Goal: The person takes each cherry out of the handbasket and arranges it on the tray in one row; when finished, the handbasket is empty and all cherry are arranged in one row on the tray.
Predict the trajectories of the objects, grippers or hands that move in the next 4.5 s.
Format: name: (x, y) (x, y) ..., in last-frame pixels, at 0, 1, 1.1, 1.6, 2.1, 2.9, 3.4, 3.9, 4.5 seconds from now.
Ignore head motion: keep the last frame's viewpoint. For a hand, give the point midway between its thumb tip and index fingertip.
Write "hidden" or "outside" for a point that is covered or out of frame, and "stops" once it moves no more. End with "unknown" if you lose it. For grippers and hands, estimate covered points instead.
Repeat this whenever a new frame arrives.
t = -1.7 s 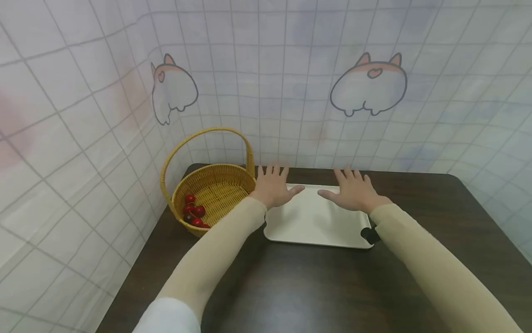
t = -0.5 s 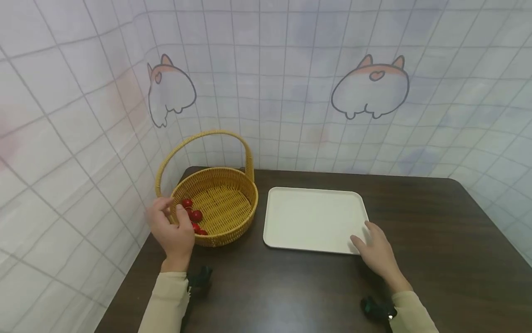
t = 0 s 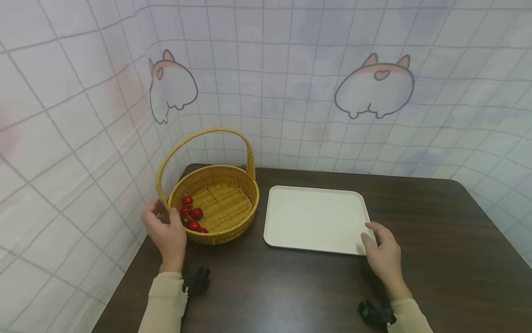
red cherry: (204, 230) (204, 230) (204, 230) (204, 230) (204, 230) (205, 229) (209, 225) (227, 204) (272, 203)
left hand: (170, 203) (174, 205) (174, 205) (175, 203) (179, 203) (179, 203) (179, 202) (178, 202) (182, 199)
right hand: (361, 226) (254, 207) (239, 203) (212, 206) (212, 222) (211, 229) (209, 223) (224, 200) (269, 201)

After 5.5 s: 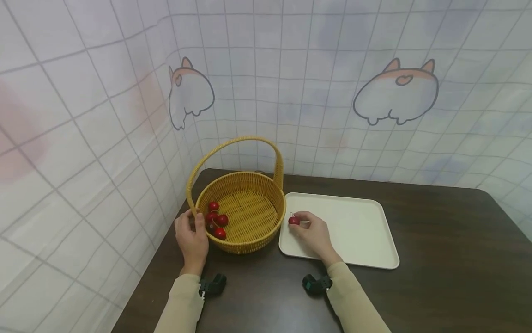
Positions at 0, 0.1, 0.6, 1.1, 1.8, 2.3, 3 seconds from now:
right hand: (290, 219) (291, 218) (291, 218) (293, 219) (296, 217) (302, 206) (251, 203)

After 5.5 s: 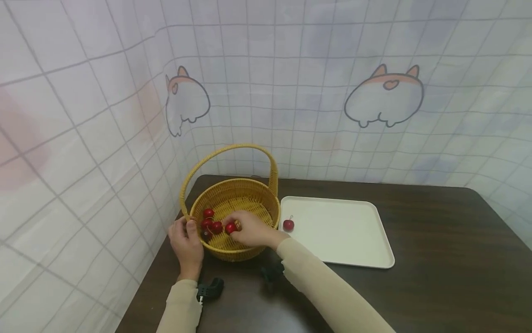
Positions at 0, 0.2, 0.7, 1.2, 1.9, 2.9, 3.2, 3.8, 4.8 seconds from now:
red cherry: (231, 228) (236, 224) (258, 214) (283, 214) (309, 216) (303, 223) stops
right hand: (228, 228) (232, 224) (254, 213) (277, 212) (302, 214) (299, 221) (299, 222) (298, 223) (305, 209)

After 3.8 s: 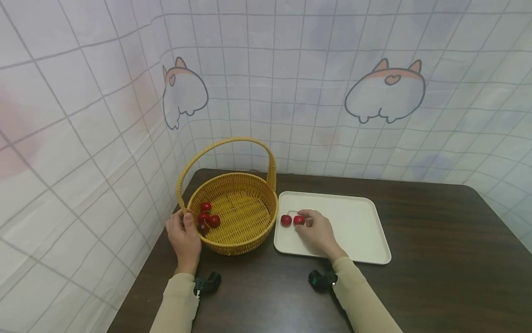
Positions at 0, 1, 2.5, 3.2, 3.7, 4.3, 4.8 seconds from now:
red cherry: (214, 221) (214, 221) (214, 221) (212, 222) (213, 228) (218, 228) (231, 222)
right hand: (295, 218) (303, 204) (216, 217) (210, 222) (214, 227) (218, 227) (228, 221)

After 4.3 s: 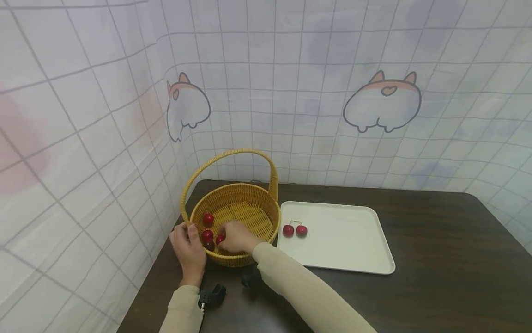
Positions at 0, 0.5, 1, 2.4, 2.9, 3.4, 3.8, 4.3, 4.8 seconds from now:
red cherry: (220, 239) (234, 233) (247, 229) (304, 222) (319, 222) (320, 226) (319, 228) (316, 230) (315, 232)
right hand: (221, 238) (231, 231) (245, 226) (300, 219) (315, 220) (316, 224) (315, 226) (312, 228) (311, 230)

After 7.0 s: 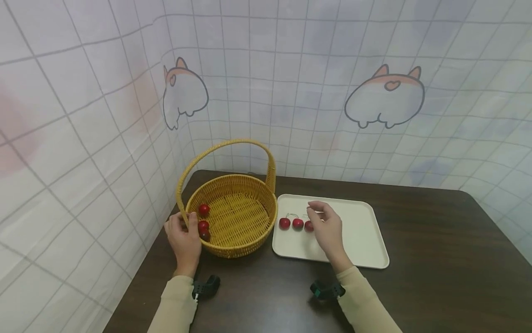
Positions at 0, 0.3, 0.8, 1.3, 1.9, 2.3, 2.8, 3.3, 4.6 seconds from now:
red cherry: (205, 237) (205, 237) (205, 237) (205, 237) (205, 237) (205, 237) (207, 238) (208, 239) (234, 221)
right hand: (306, 204) (281, 206) (241, 209) (219, 216) (209, 225) (208, 232) (209, 237) (213, 238) (230, 220)

